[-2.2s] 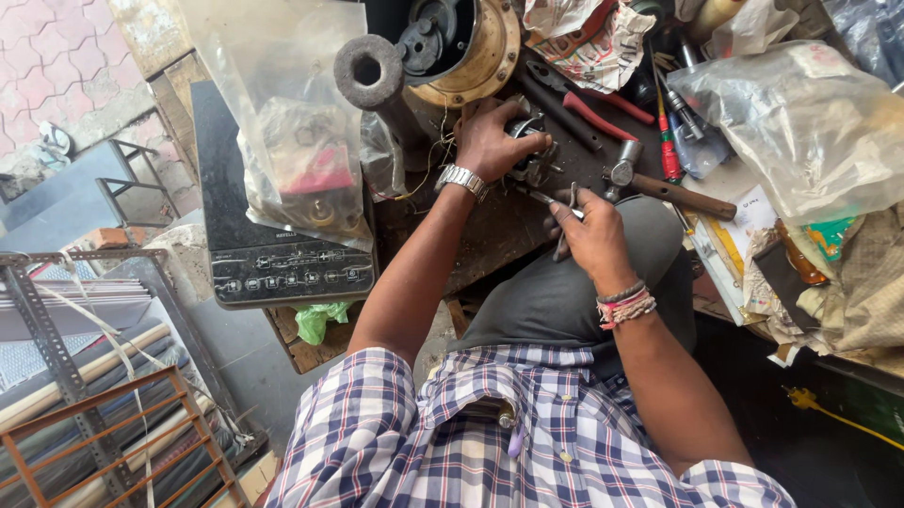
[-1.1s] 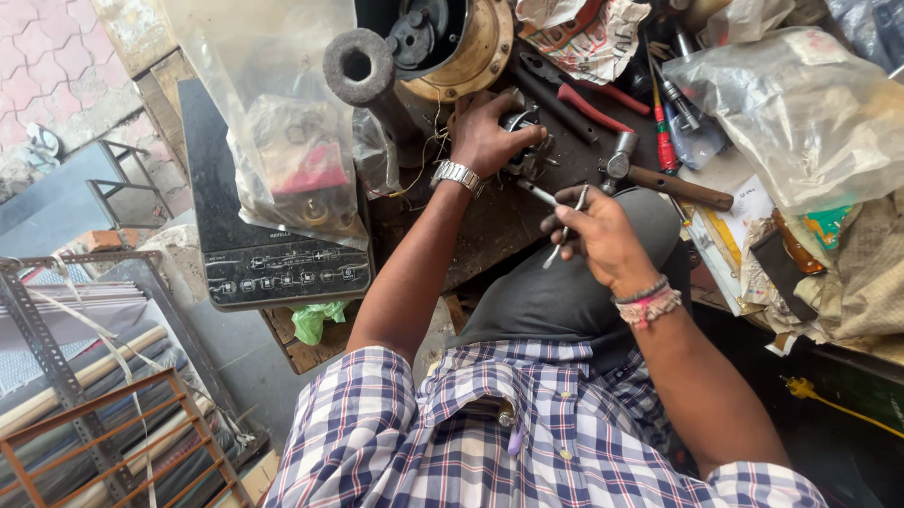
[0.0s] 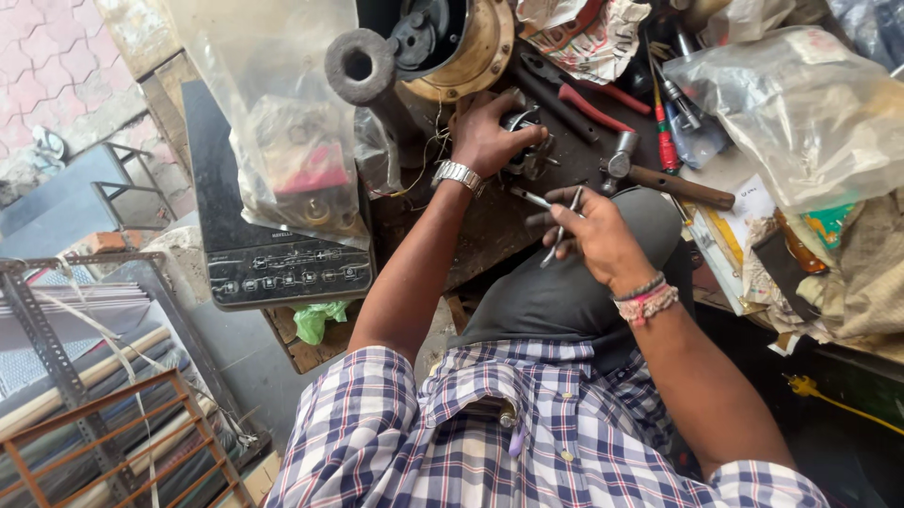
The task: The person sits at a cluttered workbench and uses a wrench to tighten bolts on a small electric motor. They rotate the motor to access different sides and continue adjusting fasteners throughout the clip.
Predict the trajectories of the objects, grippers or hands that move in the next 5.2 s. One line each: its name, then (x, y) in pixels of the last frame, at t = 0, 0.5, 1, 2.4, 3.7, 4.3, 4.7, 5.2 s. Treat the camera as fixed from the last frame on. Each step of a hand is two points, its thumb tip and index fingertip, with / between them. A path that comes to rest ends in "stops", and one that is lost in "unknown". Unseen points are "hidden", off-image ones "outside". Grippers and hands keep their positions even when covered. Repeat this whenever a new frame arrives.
silver T-handle socket wrench: (548, 206) (551, 195) (593, 176) (599, 132) stops
left hand: (544, 134)/(520, 106) (543, 136)/(517, 108) (536, 136)/(513, 107) (540, 142)/(515, 112) (538, 166)/(519, 122) stops
right hand: (558, 206)/(553, 198) (564, 182)/(551, 183) (602, 198)/(585, 193) (545, 163)/(558, 171) (538, 157)/(567, 132) (518, 187)/(568, 133) (514, 185)/(566, 120) (516, 183)/(569, 128)

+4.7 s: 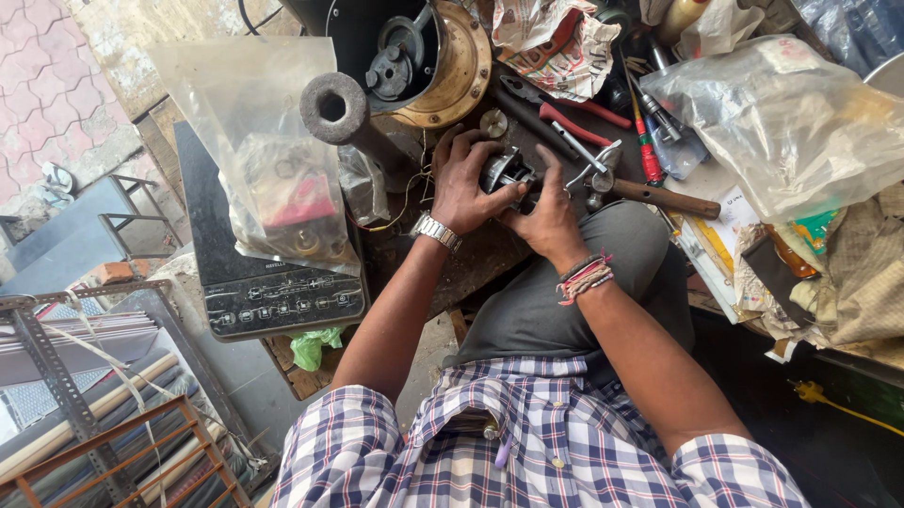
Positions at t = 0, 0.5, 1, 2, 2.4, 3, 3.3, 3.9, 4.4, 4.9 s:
silver T-handle socket wrench: (583, 151) (583, 151) (583, 151) (583, 151) (583, 151) (583, 151) (583, 151) (582, 154) (584, 149) (556, 177)
right hand: (497, 209)/(542, 144) (499, 207)/(548, 150) (500, 210)/(544, 149) (502, 207)/(547, 153) (529, 161)/(538, 161) (514, 161)/(524, 163) (517, 161)/(524, 160) (604, 176)/(602, 159) (583, 160)/(589, 150) (574, 174)/(568, 184)

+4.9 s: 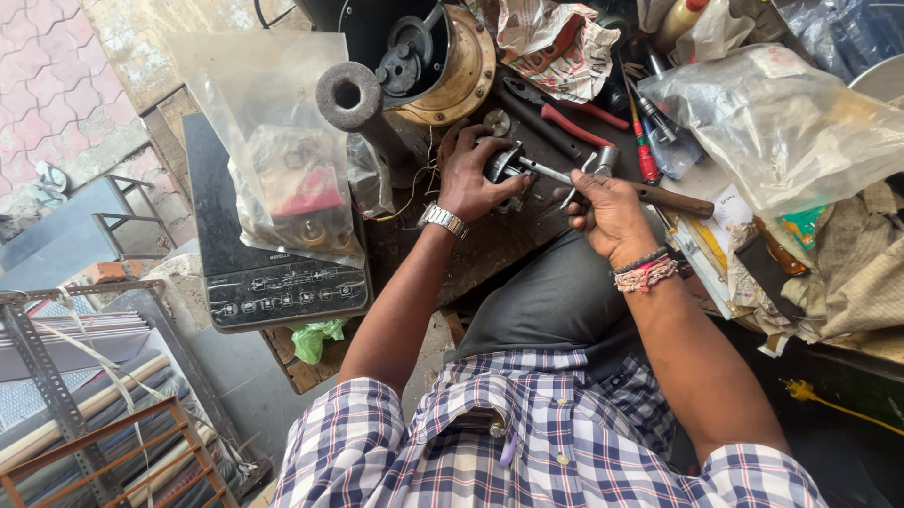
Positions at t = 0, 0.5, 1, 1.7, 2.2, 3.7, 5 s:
silver T-handle socket wrench: (559, 176) (558, 174) (558, 166) (556, 165) (561, 157) (562, 164) (561, 167)
right hand: (579, 172)/(573, 181) (577, 175)/(570, 180) (567, 195)/(562, 161) (577, 167)/(586, 158) (585, 156)/(591, 162) (558, 174)/(602, 120) (556, 179)/(589, 125)

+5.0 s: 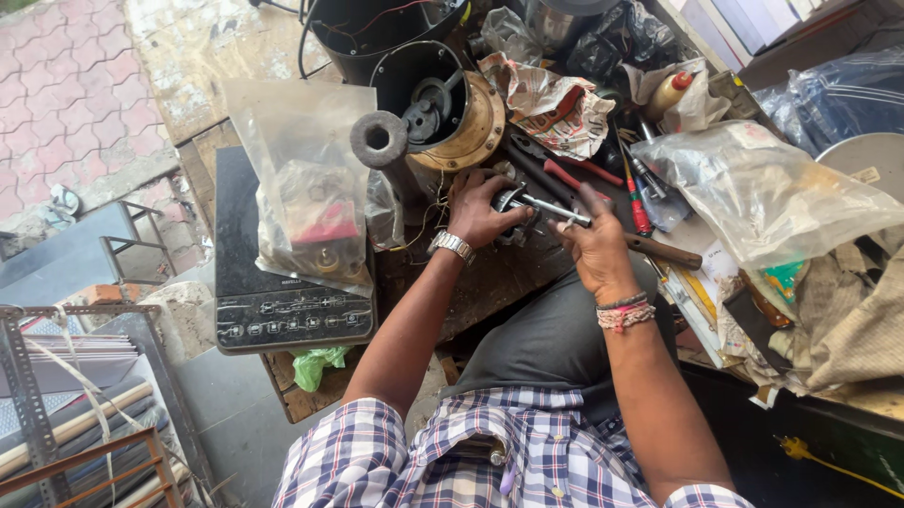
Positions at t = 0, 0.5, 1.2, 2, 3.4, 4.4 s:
right hand: (562, 221)/(593, 177) (575, 212)/(569, 209) (563, 227)/(560, 202) (568, 230)/(563, 201) (579, 216)/(584, 207) (570, 227)/(556, 226)

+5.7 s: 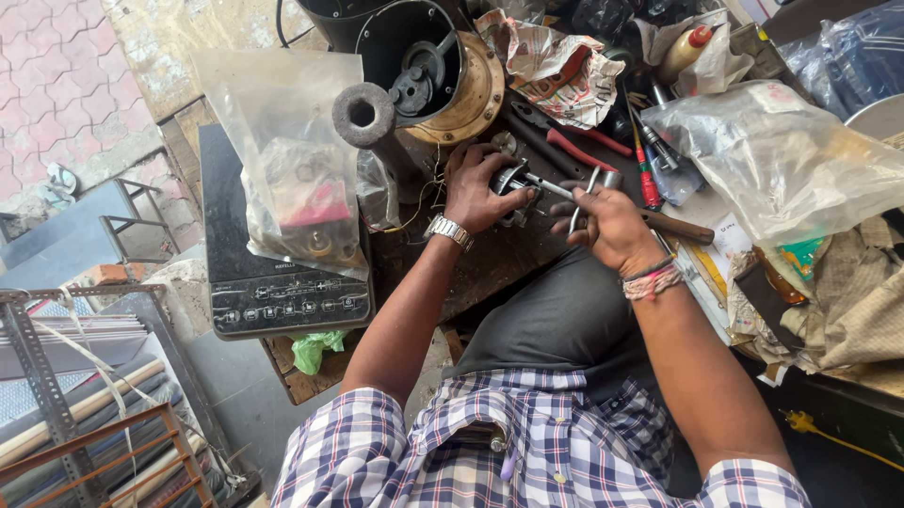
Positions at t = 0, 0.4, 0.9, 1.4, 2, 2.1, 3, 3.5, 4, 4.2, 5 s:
right hand: (571, 192)/(562, 187) (564, 209)/(595, 157) (575, 201)/(630, 163) (566, 201)/(574, 194) (576, 194)/(614, 154) (580, 197)/(625, 153) (582, 186)/(597, 165) (578, 205)/(557, 189) (583, 191)/(598, 162) (567, 200)/(596, 169) (557, 195)/(576, 163)

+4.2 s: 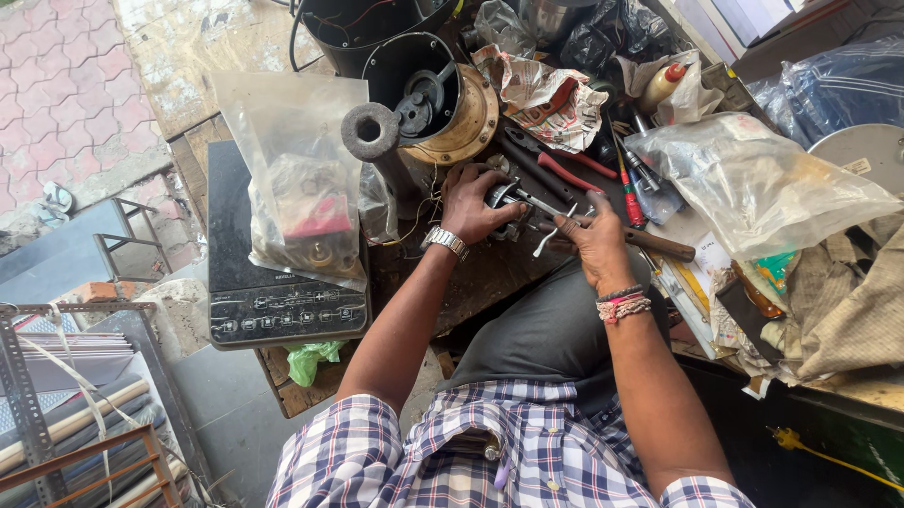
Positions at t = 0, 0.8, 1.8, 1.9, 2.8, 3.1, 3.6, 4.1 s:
silver T-handle socket wrench: (555, 213) (557, 209) (556, 207) (559, 204) (552, 210) (567, 208) (566, 186) (575, 216)
left hand: (522, 211)/(504, 181) (523, 211)/(505, 183) (522, 209)/(504, 181) (523, 208)/(505, 180) (522, 209)/(503, 180) (523, 207)/(504, 180) (522, 207)/(504, 178) (525, 193)/(505, 170)
right hand: (561, 217)/(588, 189) (552, 211)/(570, 182) (568, 221)/(552, 208) (572, 220)/(561, 203) (557, 219)/(558, 208) (578, 212)/(580, 207) (569, 198)/(577, 190) (584, 217)/(586, 216)

